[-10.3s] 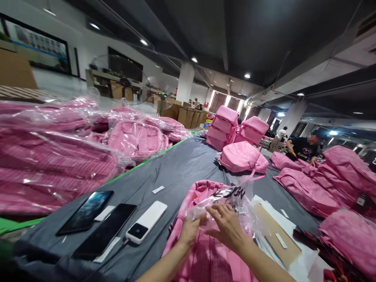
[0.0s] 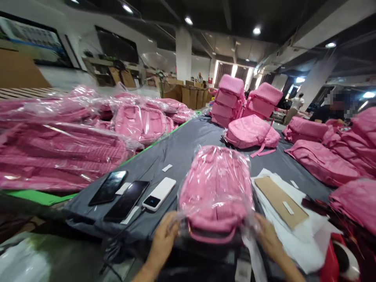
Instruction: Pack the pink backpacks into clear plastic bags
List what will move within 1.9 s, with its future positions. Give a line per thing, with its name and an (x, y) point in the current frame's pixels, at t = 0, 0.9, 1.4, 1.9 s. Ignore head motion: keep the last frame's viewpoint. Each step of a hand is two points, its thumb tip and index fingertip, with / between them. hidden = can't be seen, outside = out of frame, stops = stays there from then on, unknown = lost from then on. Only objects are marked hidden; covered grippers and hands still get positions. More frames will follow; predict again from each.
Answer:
pink backpack: (216, 190) (214, 181) stops
small frosted plastic packet: (254, 252) (245, 261) (239, 267) (233, 274)
left hand: (176, 223)/(175, 218) (222, 244)/(235, 240) (230, 264)/(236, 264) (237, 278)/(245, 276)
right hand: (255, 218)/(253, 215) outside/(238, 271) (264, 266)/(259, 257) (241, 279)/outside

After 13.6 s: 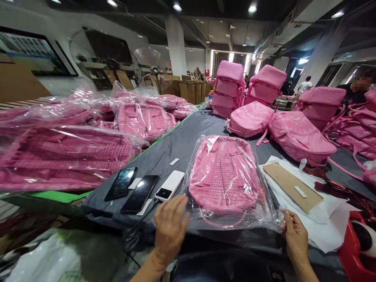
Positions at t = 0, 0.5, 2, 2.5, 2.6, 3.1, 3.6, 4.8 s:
large clear plastic bag: (226, 184) (228, 184) (220, 180) (218, 178) (217, 178) (220, 179) (222, 181) (224, 178)
piece of clear tape: hidden hidden hidden outside outside (299, 245) (237, 199) hidden
left hand: (185, 212)/(187, 199) (209, 218)/(207, 220) (209, 198)/(203, 205) unknown

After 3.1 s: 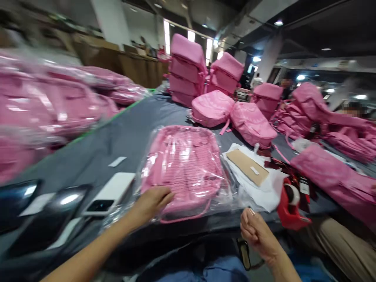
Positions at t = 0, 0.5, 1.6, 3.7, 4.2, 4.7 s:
piece of clear tape: (251, 211) (201, 189) hidden hidden hidden hidden
piece of clear tape: hidden hidden hidden hidden (201, 190) (160, 192)
left hand: (174, 194)/(165, 205) (174, 191)/(164, 201) (174, 192)/(166, 201) (154, 198)/(149, 201) stops
right hand: (247, 211)/(249, 221) (198, 194)/(206, 191) (203, 195)/(198, 187) unknown

